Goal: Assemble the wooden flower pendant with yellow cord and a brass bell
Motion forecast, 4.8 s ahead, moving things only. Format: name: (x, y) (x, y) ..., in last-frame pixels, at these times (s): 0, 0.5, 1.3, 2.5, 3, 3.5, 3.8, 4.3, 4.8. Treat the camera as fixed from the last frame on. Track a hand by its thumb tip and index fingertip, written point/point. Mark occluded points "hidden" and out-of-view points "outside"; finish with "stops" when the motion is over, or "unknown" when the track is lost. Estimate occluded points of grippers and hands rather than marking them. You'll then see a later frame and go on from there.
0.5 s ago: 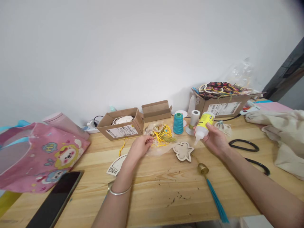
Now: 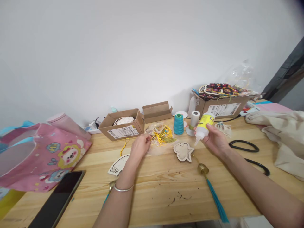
glue bottle with yellow label: (204, 126) (204, 126) (204, 126) (208, 123) stops
left hand: (150, 141)/(152, 140) (151, 141)/(152, 141) (150, 140)/(152, 135) (152, 123)/(155, 123) (151, 123)/(156, 119) (152, 123)/(157, 119) stops
right hand: (206, 124)/(201, 123) (205, 124)/(200, 123) (205, 124)/(201, 123) (211, 119)/(207, 119) (212, 119)/(206, 119) stops

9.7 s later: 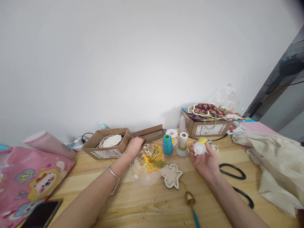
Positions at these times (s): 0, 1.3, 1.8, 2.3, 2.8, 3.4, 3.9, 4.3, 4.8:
glue bottle with yellow label: (200, 146) (201, 146) (202, 146) (202, 146) (204, 145) (210, 144) (206, 146) (193, 152) (191, 152)
right hand: (204, 142)/(197, 142) (204, 142)/(198, 141) (205, 142)/(199, 142) (205, 142)/(198, 141) (208, 142)/(201, 141) (217, 140)/(208, 140) (211, 141)/(204, 142) (194, 148)/(189, 147) (193, 150)/(188, 149)

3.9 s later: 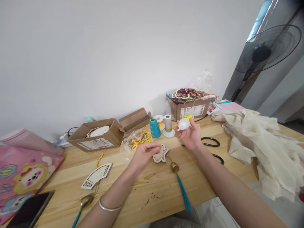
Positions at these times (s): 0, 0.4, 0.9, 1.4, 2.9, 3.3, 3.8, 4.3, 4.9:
glue bottle with yellow label: (185, 123) (174, 129) (173, 130) (174, 130) (177, 129) (177, 128) (172, 130) (171, 132) (176, 132)
left hand: (163, 150)/(163, 149) (142, 141)/(144, 145) (161, 155)/(162, 161) (159, 149)/(162, 153) (155, 147)/(157, 148) (154, 148)/(154, 146) (163, 157)/(165, 158) (165, 161)/(168, 163) (157, 149)/(160, 152)
right hand: (189, 118)/(183, 119) (175, 125)/(171, 126) (173, 127)/(170, 127) (175, 126)/(172, 127) (169, 135)/(173, 130) (171, 132)/(175, 127) (166, 136)/(171, 130) (164, 139)/(169, 134) (169, 138)/(171, 130)

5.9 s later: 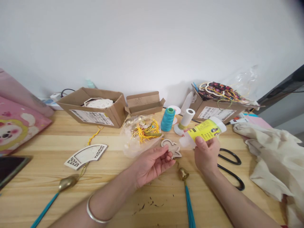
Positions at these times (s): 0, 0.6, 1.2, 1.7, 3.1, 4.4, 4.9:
glue bottle with yellow label: (203, 132) (201, 132) (201, 131) (200, 131) (200, 131) (215, 125) (211, 126)
left hand: (167, 146)/(169, 149) (167, 146)/(169, 151) (167, 148)/(169, 150) (166, 147)/(168, 149) (166, 148)/(168, 149) (163, 144)/(163, 144) (171, 145)/(171, 138)
right hand: (195, 136)/(196, 129) (196, 135)/(195, 127) (196, 135)/(195, 128) (196, 134)/(193, 129) (198, 133)/(193, 129) (225, 122)/(211, 120) (220, 121)/(208, 121)

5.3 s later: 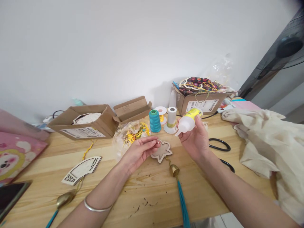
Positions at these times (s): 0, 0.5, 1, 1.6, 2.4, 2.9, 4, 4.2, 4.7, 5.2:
glue bottle with yellow label: (190, 120) (185, 122) (181, 124) (181, 124) (172, 130) (175, 128) (171, 133) (176, 128) (186, 121) (186, 121)
left hand: (155, 142)/(158, 138) (152, 142)/(152, 143) (149, 139)/(153, 145) (151, 143)/(152, 141) (150, 147)/(150, 147) (153, 156)/(157, 154) (155, 158)/(160, 158) (155, 155)/(159, 152) (162, 149)/(164, 142) (161, 146)/(164, 141)
right hand: (196, 114)/(187, 116) (190, 116)/(183, 118) (182, 121)/(178, 121) (179, 122)/(177, 122) (163, 139)/(167, 130) (164, 136)/(170, 130) (162, 141)/(168, 134) (166, 135)/(172, 127) (177, 124)/(184, 122) (176, 125)/(182, 122)

